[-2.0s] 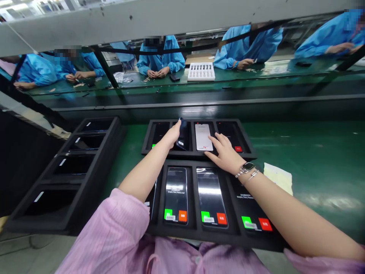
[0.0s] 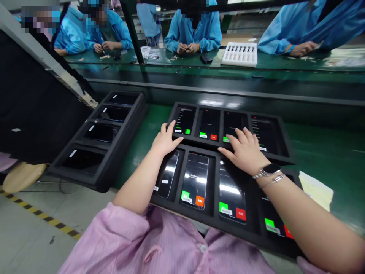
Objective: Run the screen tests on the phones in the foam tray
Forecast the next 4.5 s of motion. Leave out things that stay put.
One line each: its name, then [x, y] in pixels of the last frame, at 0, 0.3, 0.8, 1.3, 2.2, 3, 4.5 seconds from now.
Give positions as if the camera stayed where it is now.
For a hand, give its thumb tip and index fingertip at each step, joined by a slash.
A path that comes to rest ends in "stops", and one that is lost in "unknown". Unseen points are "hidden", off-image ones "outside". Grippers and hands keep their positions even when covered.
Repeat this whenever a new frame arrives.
left hand: [180, 138]/[174, 121] [180, 137]/[173, 120] [183, 215]/[185, 197] [184, 209]/[184, 194] [186, 211]/[182, 191] [195, 183]/[190, 166] [198, 173]/[196, 155]
right hand: [219, 147]/[224, 135] [200, 141]/[203, 133] [224, 235]/[234, 204] [257, 248]/[285, 227] [249, 244]/[266, 222] [231, 196]/[240, 181] [283, 192]/[294, 173]

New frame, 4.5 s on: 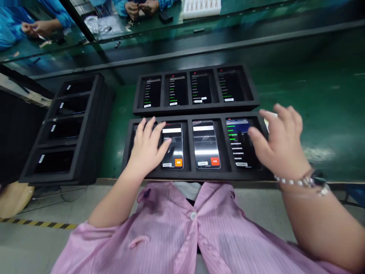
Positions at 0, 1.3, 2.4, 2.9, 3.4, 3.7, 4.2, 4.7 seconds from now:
black foam tray of phones: [190, 146] [190, 146] [190, 146] [188, 134] [188, 147] stops
left hand: [170, 137]/[166, 122] [159, 157]/[156, 138] [143, 158]/[129, 141] [104, 161]/[93, 139] [166, 183]/[157, 160] [170, 179]/[160, 158] [171, 178]/[160, 156] [170, 165]/[163, 151]
right hand: [244, 129]/[254, 110] [254, 158]/[250, 139] unknown

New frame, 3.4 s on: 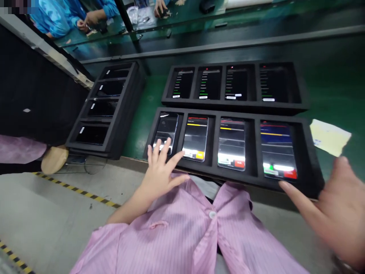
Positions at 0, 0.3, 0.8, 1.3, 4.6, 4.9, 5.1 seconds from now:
left hand: [185, 174]/[180, 150] [189, 172]/[183, 150] [191, 170]/[182, 147] [192, 157]/[186, 143] [144, 152]/[153, 141] [152, 151]/[149, 133] [177, 163]/[180, 149]
right hand: [281, 181]/[338, 154] [217, 178]/[222, 158] [251, 190]/[261, 166] [219, 171]/[226, 151] unknown

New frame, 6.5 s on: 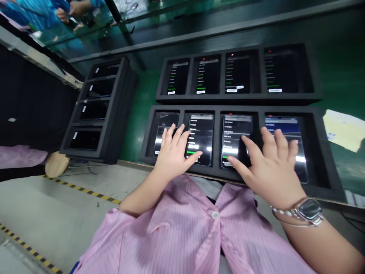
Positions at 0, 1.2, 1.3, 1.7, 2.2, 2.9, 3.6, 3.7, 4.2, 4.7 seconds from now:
black foam tray of phones: [217, 142] [232, 124] [235, 85] [224, 73] stops
left hand: [200, 152]/[190, 132] [139, 130]/[134, 115] [137, 100]/[133, 84] [171, 125]/[164, 107] [175, 131]/[176, 118] [208, 134]/[215, 119] [185, 155]/[183, 141] [184, 156]/[183, 143] [186, 167]/[187, 155] [209, 106]/[206, 90]
right hand: [231, 158]/[245, 136] outside outside [280, 155]/[289, 139] [268, 148]/[275, 137] [223, 151]/[233, 134] [246, 167]/[246, 153] [245, 166]/[245, 153] [244, 174]/[243, 157] [257, 106]/[268, 80]

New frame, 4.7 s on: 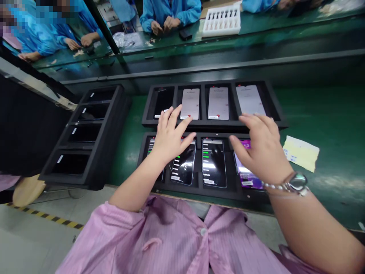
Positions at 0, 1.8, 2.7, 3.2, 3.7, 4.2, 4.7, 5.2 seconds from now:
left hand: [192, 133]/[190, 119] [151, 113]/[148, 106] [170, 175]/[165, 161] [182, 172]/[178, 156] [176, 200]/[175, 179] [181, 182]/[177, 164] [183, 168]/[177, 151] [181, 191]/[176, 172]
right hand: [230, 136]/[235, 116] [288, 109]/[285, 108] [238, 162]/[245, 144] [215, 173]/[221, 159] [230, 208]/[227, 188] [216, 184]/[220, 171] [214, 172]/[218, 157] [220, 198]/[221, 180]

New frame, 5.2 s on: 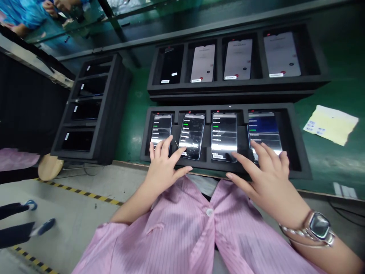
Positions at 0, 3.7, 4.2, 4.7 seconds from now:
left hand: [189, 166]/[184, 148] [87, 136]/[70, 123] [64, 143]/[68, 144] [67, 153]/[70, 155]

